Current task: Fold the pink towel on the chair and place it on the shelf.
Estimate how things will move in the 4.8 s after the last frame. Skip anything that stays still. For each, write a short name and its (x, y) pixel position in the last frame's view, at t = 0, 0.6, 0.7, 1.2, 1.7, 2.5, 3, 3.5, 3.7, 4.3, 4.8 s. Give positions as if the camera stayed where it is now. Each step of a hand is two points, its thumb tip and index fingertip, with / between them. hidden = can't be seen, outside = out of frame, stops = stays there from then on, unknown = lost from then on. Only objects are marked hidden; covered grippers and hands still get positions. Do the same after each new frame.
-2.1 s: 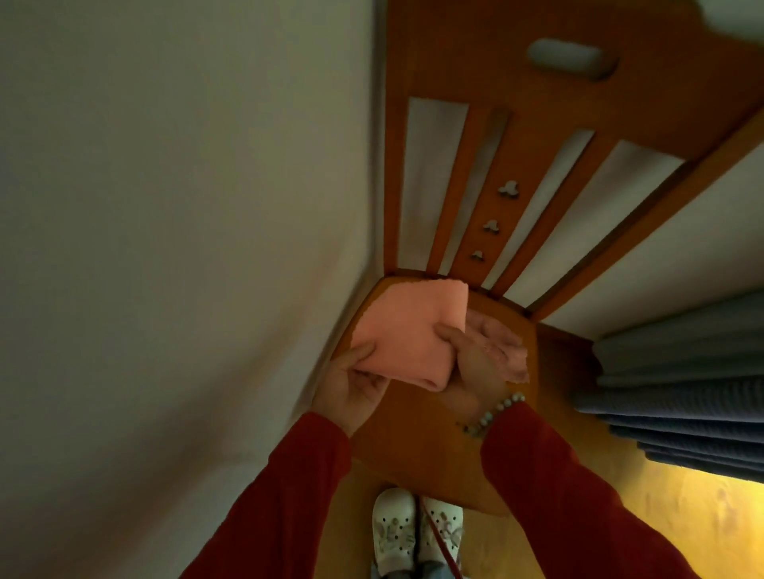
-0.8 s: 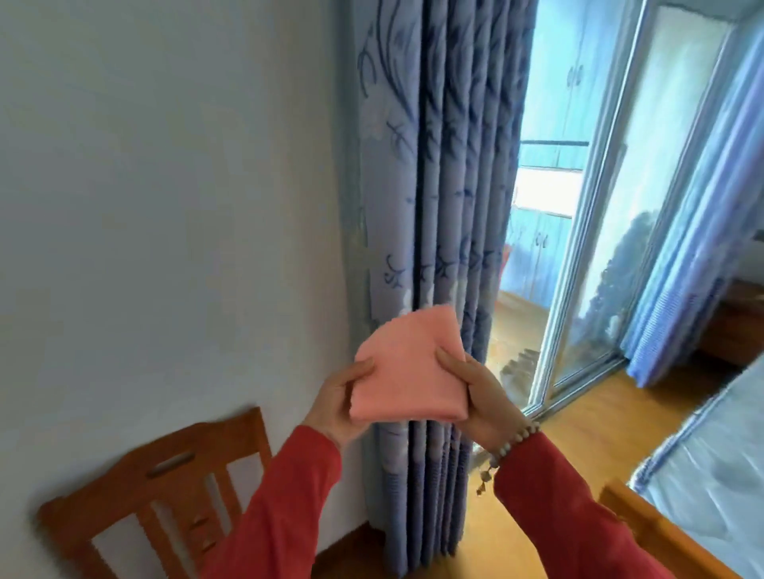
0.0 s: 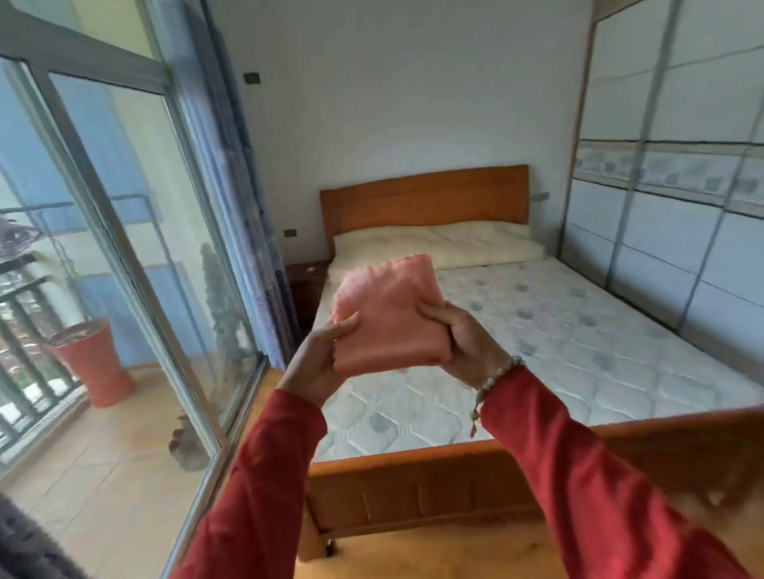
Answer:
light pink towel: (389, 315) (763, 345) outside outside outside outside outside outside outside outside outside
left hand: (366, 325)/(380, 314) (711, 352)/(744, 346) outside outside outside outside outside outside outside outside outside
right hand: (413, 306)/(399, 303) outside outside outside outside outside outside outside outside outside outside

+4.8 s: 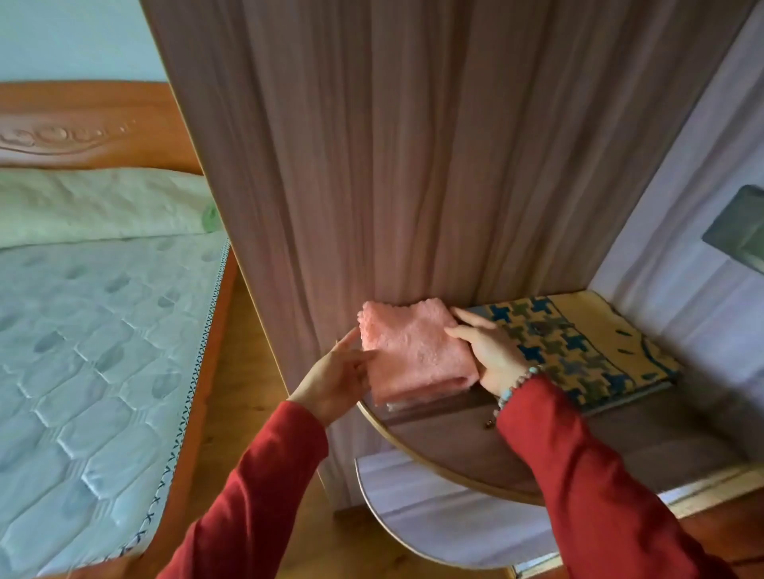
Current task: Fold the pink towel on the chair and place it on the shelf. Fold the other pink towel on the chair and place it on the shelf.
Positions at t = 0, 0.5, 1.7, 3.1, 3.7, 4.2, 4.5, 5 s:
light pink towel: (414, 350) (410, 352) (360, 422) hidden hidden hidden hidden hidden
left hand: (378, 360)/(387, 326) (406, 344)/(388, 314) outside unknown
right hand: (444, 331)/(442, 307) (416, 331)/(412, 321) outside unknown

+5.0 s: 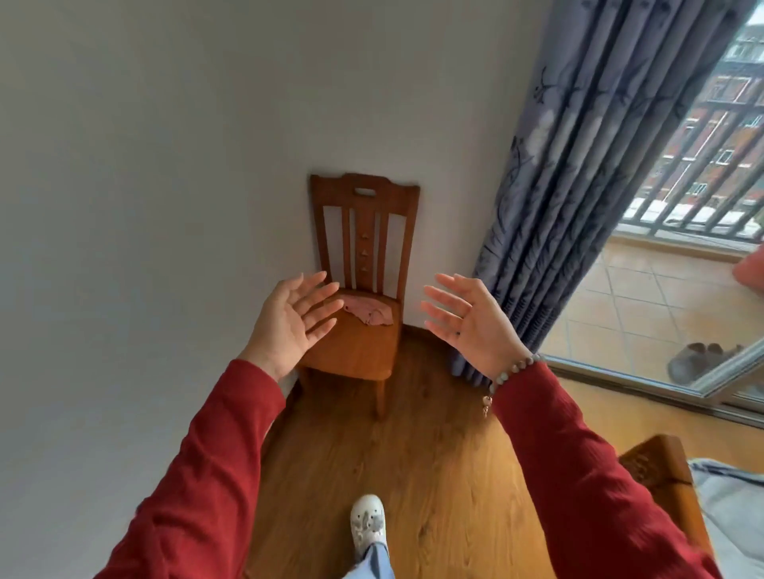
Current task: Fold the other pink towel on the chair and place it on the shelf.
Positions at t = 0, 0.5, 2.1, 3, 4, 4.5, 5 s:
fuzzy pink towel: (366, 309) (366, 309) (355, 312) (338, 278) (351, 322) stops
left hand: (304, 277)/(328, 276) (314, 189)/(329, 191) (330, 307)/(323, 302) (306, 269)/(307, 268) (321, 331)/(325, 328) unknown
right hand: (452, 279)/(433, 279) (411, 192)/(399, 193) (357, 305)/(358, 302) (365, 258)/(363, 260) (383, 306)/(383, 309) (371, 296)/(375, 301) (374, 301)/(378, 300)

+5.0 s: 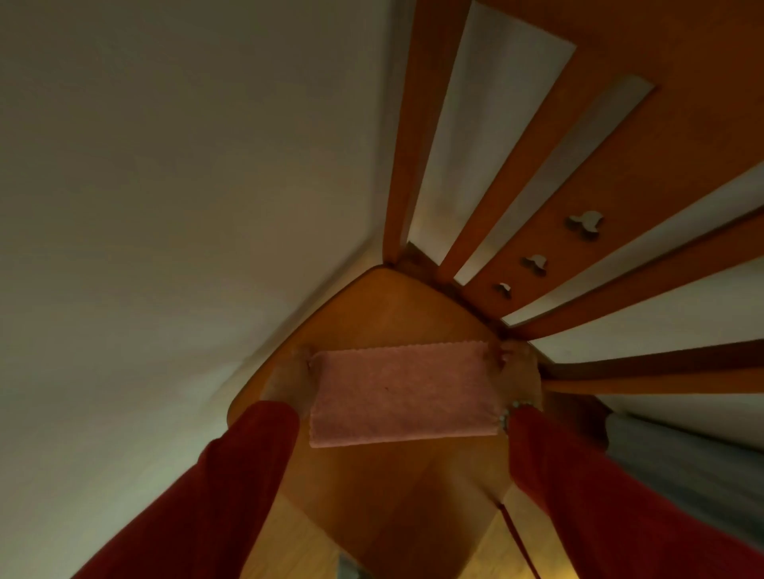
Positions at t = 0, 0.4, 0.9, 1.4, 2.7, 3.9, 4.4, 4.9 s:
fuzzy pink towel: (403, 394) (404, 392) (365, 392) (356, 391) (562, 316) hidden hidden hidden
left hand: (315, 360)/(315, 352) (408, 424)/(404, 368) (382, 363)/(398, 397) (313, 387)/(329, 396) (535, 289)/(547, 251) unknown
right hand: (488, 357)/(498, 347) (459, 399)/(469, 405) (388, 397)/(390, 389) (320, 425)/(319, 414) (660, 286)/(586, 249) unknown

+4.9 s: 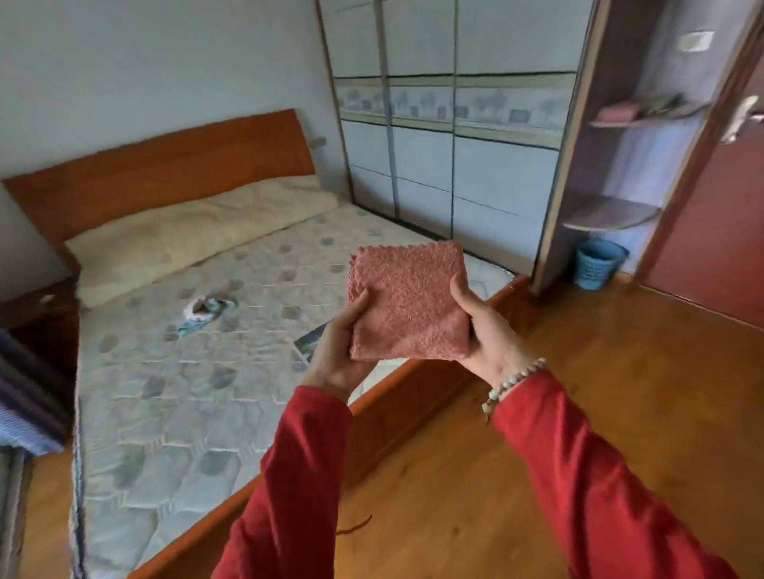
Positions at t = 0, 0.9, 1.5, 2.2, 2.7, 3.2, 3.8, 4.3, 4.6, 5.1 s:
fuzzy pink towel: (408, 302) (624, 193) (730, 149) (742, 111) (721, 96) (723, 73) (686, 75) (652, 71) (637, 82) (638, 85)
left hand: (376, 297)/(396, 294) (598, 191)/(619, 190) (697, 151)/(713, 154) (716, 115)/(739, 110) (700, 101)/(712, 103) (700, 82)/(717, 78) (663, 88)/(677, 81) (624, 85)/(624, 87) (616, 98)/(610, 99) (621, 95)/(605, 99)
right hand: (453, 280)/(425, 282) (664, 187)/(648, 181) (761, 143)/(745, 142) (763, 105)/(749, 112) (740, 92)/(728, 98) (732, 78)/(718, 81) (687, 83)/(675, 87) (643, 79)/(637, 80) (623, 91)/(618, 96) (619, 91)/(612, 94)

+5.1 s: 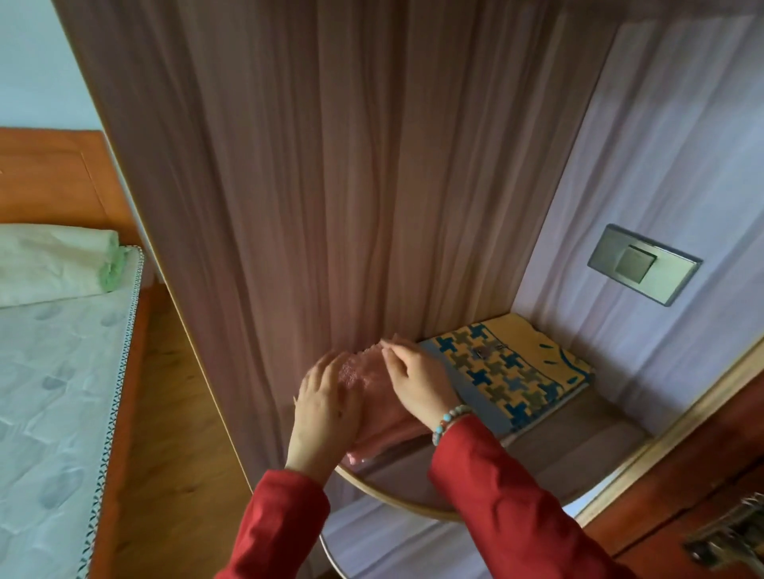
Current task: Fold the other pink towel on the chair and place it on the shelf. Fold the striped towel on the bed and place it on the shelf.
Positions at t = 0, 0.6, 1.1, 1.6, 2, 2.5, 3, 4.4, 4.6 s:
fuzzy pink towel: (372, 398) (378, 417) (378, 417) hidden hidden hidden hidden hidden hidden
left hand: (355, 384)/(345, 359) (330, 358)/(332, 353) outside unknown
right hand: (385, 350)/(384, 343) (383, 346)/(382, 340) (151, 330)/(117, 343) unknown

